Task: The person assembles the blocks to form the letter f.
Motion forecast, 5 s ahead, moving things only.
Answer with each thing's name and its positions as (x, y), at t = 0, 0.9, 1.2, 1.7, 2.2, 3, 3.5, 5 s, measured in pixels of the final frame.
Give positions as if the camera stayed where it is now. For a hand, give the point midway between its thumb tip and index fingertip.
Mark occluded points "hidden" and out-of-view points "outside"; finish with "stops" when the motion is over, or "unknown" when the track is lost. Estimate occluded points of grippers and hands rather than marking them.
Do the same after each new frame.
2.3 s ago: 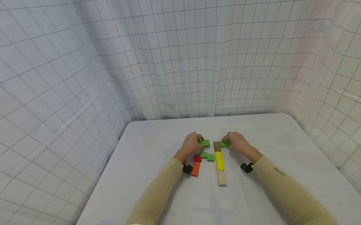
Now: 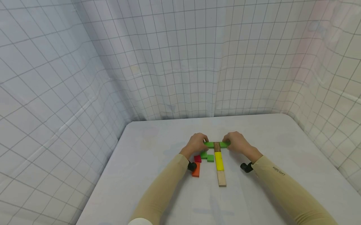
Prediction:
left hand: (203, 146) (201, 144) (199, 144) (198, 147) (196, 154) (193, 165) (193, 170) (194, 168)

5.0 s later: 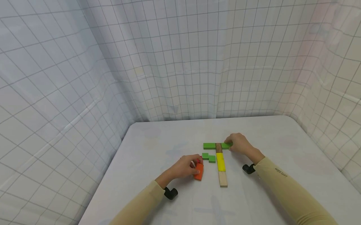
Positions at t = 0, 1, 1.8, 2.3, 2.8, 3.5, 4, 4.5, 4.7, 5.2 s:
orange rectangular block: (199, 172) (202, 163) (205, 154) (207, 148) (210, 141) (213, 137) (215, 136) stops
left hand: (195, 168) (198, 159) (201, 150) (204, 144) (206, 138) (208, 133) (210, 132) (210, 134) stops

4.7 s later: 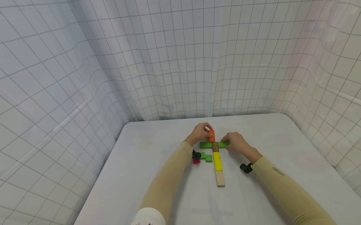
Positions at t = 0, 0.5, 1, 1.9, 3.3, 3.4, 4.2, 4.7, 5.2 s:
left hand: (206, 133) (206, 135) (207, 136) (208, 136) (201, 138) (199, 139) (182, 148) (174, 156) (173, 160)

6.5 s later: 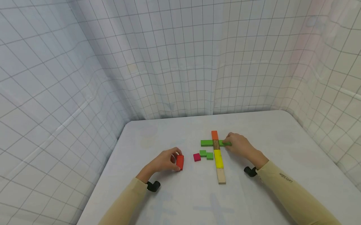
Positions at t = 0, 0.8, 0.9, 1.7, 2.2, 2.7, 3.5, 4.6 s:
red rectangular block: (180, 162) (180, 163) (180, 163) (182, 151) (187, 144) (192, 137) (199, 128) (210, 123)
left hand: (176, 162) (176, 162) (176, 161) (177, 148) (182, 141) (186, 134) (194, 125) (203, 121)

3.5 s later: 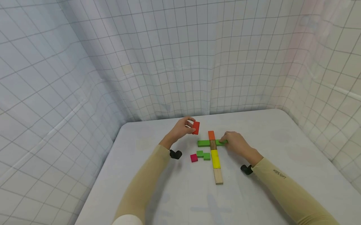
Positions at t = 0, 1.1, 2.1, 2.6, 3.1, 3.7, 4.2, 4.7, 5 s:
red rectangular block: (196, 128) (206, 123) (210, 124) (210, 126) (214, 127) stops
left hand: (190, 125) (200, 122) (204, 123) (203, 125) stops

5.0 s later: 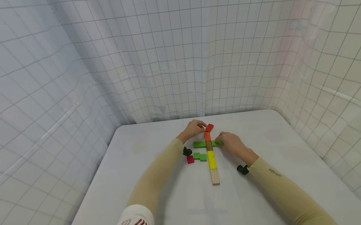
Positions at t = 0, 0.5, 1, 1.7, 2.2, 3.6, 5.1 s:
small green square block: (203, 157) (203, 157) (203, 157) (203, 157) (203, 154) (212, 132) (220, 125)
left hand: (200, 128) (196, 136) (192, 142) stops
right hand: (211, 144) (205, 147) (197, 154) (196, 158) (196, 155) (205, 135) (214, 126)

